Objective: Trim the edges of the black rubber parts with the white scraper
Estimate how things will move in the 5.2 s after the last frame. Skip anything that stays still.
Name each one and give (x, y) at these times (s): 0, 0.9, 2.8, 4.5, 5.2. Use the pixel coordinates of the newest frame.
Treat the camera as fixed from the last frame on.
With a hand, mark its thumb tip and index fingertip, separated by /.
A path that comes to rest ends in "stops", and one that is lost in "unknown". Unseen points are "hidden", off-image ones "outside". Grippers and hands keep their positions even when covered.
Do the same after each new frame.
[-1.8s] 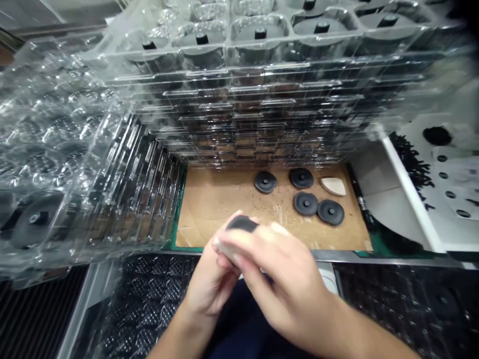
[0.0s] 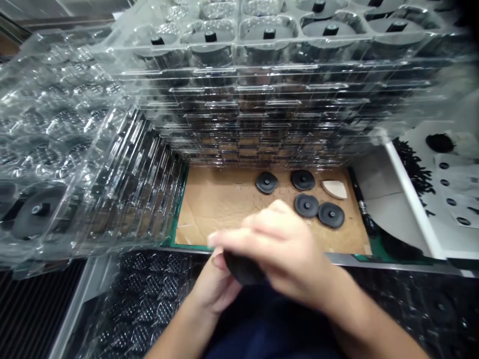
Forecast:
black rubber oval part: (243, 265) (238, 238) (253, 253) (247, 270) (233, 250)
white triangular scraper: hidden (240, 244) (234, 233) hidden (256, 226)
left hand: (230, 251)/(252, 230) (239, 246)/(235, 219) (241, 252)/(261, 235) (250, 253)/(262, 247) (209, 236)/(247, 233)
right hand: (250, 238)/(226, 240) (236, 246)/(221, 241) (267, 230)/(239, 239) (247, 242)/(227, 251) (269, 250)/(254, 245)

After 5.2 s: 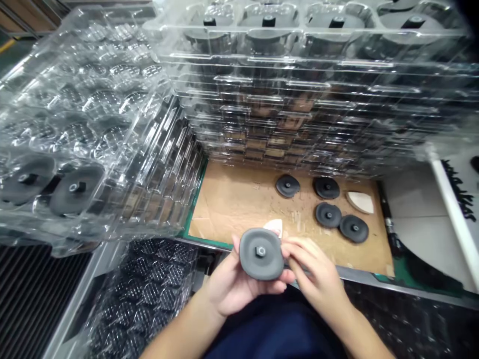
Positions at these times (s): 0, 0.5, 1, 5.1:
black rubber oval part: (261, 253) (273, 260) (271, 283) hidden
left hand: (237, 235)/(276, 238) (283, 298)/(247, 240) outside/(271, 238) (14, 217)/(12, 206)
right hand: (290, 256)/(275, 249) (313, 270)/(309, 260) outside/(304, 349) unknown

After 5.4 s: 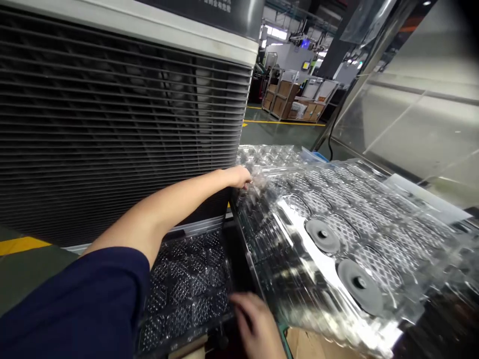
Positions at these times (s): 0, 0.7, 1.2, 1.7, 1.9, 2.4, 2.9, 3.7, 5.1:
empty clear plastic tray: (269, 160) (272, 160) (272, 162) (316, 124) (353, 104) hidden hidden hidden hidden
left hand: (249, 189)/(251, 184) (248, 188)/(250, 184) (256, 159)/(260, 157) (305, 97)/(298, 104) (377, 31)/(338, 75) unknown
right hand: (238, 305)/(229, 297) (221, 201)/(228, 194) (226, 203)/(233, 198) (204, 208)/(214, 196) (260, 223)/(250, 192) unknown

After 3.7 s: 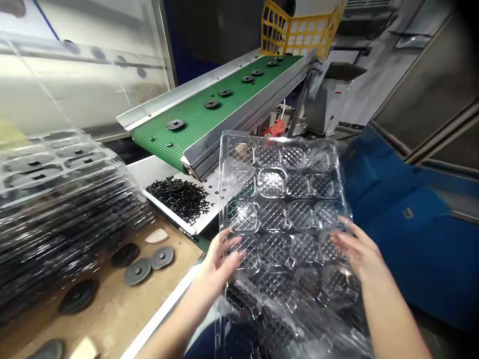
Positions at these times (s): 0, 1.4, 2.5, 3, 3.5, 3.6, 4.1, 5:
white triangular scraper: (85, 349) (85, 349) (85, 349) (85, 349) (85, 349) (85, 349) outside hidden
empty clear plastic tray: (284, 234) (294, 259) (233, 268) stops
black rubber oval part: (175, 125) (175, 125) (175, 125) (135, 140) outside outside outside outside
right hand: (339, 234)/(337, 219) (304, 247)/(305, 243) (161, 126)/(167, 124) (95, 167)/(97, 145) outside outside outside outside

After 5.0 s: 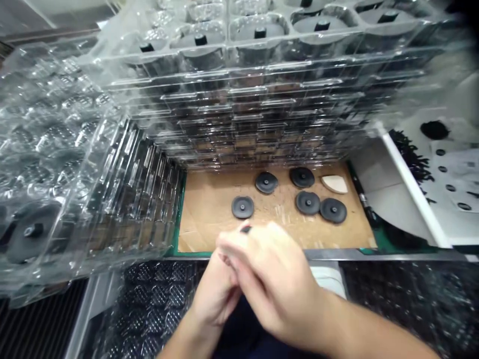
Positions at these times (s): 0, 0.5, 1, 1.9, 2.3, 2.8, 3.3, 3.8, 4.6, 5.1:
white triangular scraper: hidden hidden (268, 250) (270, 224) (257, 213) (247, 258) (248, 206) (279, 245) (283, 230) (240, 246)
black rubber oval part: (245, 230) (272, 272) (268, 241) (239, 231) (243, 231) (241, 240) (248, 248) (253, 234) (243, 225) (242, 234)
left hand: (253, 266)/(251, 230) (285, 267)/(275, 237) (279, 249)/(279, 224) (225, 230)/(229, 211) (235, 238)/(239, 217) (253, 246)/(245, 218) (269, 247)/(255, 213) (267, 235)/(252, 205) (237, 233)/(242, 205) (244, 253)/(243, 213)
right hand: (249, 265)/(228, 253) (281, 242)/(256, 247) (293, 237)/(262, 237) (269, 227)/(263, 219) (261, 220)/(249, 210) (243, 238)/(228, 237) (266, 229)/(247, 224) (288, 238)/(271, 237) (280, 228)/(272, 226) (257, 255)/(238, 253)

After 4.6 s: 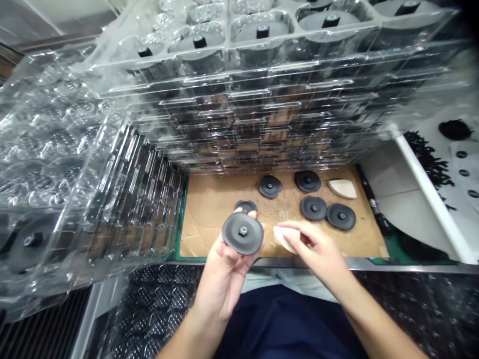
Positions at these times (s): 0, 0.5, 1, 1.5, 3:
white triangular scraper: (285, 237) (238, 259) (293, 260) (291, 280) (232, 253)
black rubber oval part: (242, 232) (241, 243) (258, 253) (255, 251) (247, 277)
left hand: (235, 245)/(242, 212) (242, 268)/(242, 220) (253, 277)/(260, 228) (252, 273)/(254, 224) (233, 299)/(259, 253)
right hand: (282, 236)/(273, 232) (256, 270)/(235, 267) (297, 270)/(283, 257) (287, 269)/(274, 269) (261, 253)/(233, 260)

